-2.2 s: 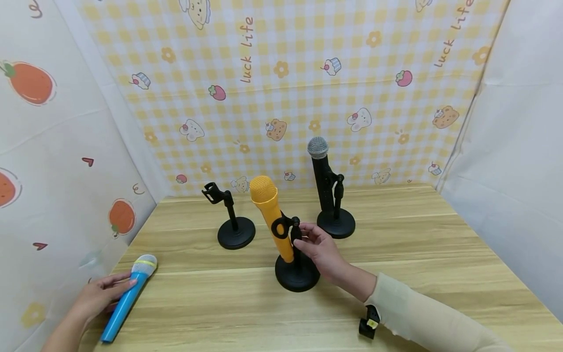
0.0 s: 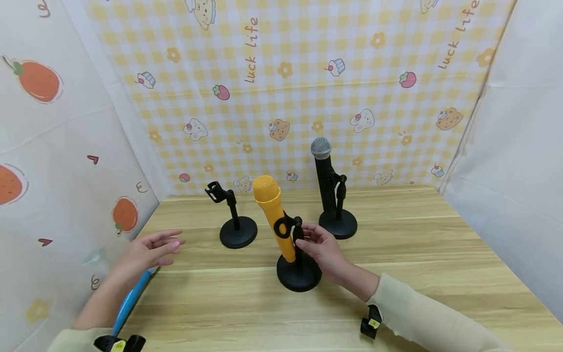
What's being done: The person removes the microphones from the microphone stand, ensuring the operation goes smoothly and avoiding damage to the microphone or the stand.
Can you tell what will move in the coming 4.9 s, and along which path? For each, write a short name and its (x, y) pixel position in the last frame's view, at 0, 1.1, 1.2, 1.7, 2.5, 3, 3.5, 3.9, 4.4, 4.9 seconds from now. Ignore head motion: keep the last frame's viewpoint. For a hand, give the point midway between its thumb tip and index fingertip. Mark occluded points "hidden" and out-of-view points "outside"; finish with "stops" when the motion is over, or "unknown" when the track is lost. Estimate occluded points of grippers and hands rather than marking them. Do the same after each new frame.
left hand: (175, 239) (224, 224) (228, 223) (244, 218) (263, 210) (270, 208) stops

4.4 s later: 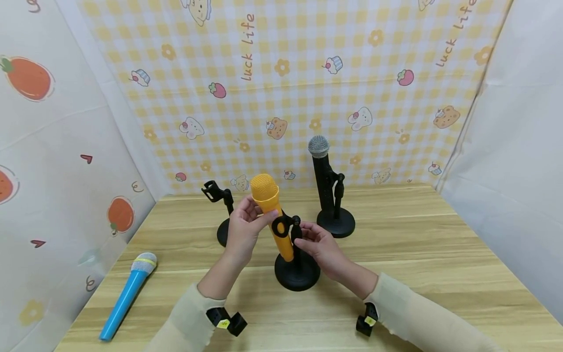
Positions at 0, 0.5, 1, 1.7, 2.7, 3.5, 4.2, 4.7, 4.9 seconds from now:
orange-yellow microphone: (274, 216) (273, 215) (273, 214) (272, 213) (272, 212) (272, 211) (271, 209) (270, 205) (268, 203)
left hand: (269, 205) (268, 204) (267, 203) (267, 202) (267, 202) (267, 200) (265, 196) (263, 194) (261, 192)

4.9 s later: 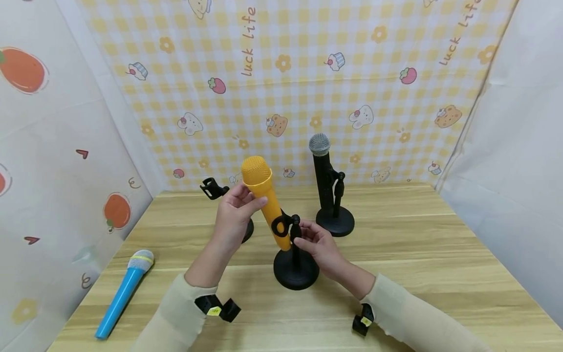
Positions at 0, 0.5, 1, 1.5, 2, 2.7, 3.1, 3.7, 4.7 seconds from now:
orange-yellow microphone: (267, 201) (266, 199) (265, 197) (262, 195) (256, 190) (248, 188) (244, 188) (236, 185) (220, 179)
left hand: (262, 191) (259, 189) (257, 187) (254, 183) (248, 178) (239, 176) (235, 177) (223, 174) (203, 169)

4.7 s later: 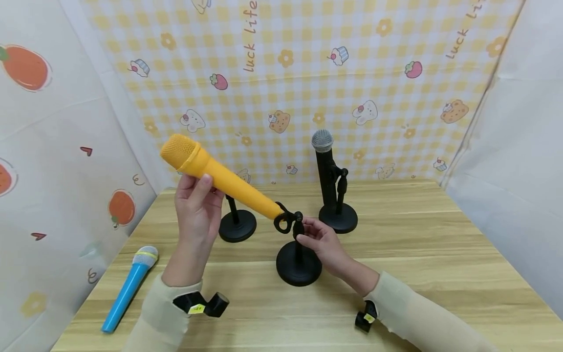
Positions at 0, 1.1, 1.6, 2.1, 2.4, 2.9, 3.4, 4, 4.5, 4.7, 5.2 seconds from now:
orange-yellow microphone: (221, 177) (212, 186) (214, 194) (218, 204) (220, 210) (217, 221) (215, 234) (212, 247) (205, 259) (203, 264) (197, 273)
left hand: (204, 167) (193, 171) (199, 177) (204, 183) (205, 189) (205, 196) (207, 207) (203, 217) (201, 227) (200, 230) (196, 239)

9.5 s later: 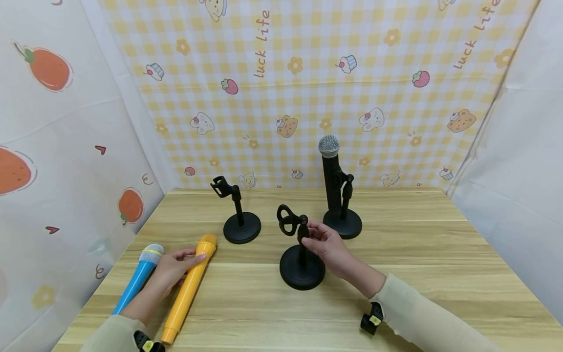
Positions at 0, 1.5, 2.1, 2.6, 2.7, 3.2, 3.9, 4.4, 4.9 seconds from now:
black microphone stand with ring clip: (302, 250) (300, 245) (297, 228) (294, 214) (293, 212) (290, 203) stops
right hand: (300, 235) (298, 228) (295, 211) (292, 196) (291, 194) (289, 184) stops

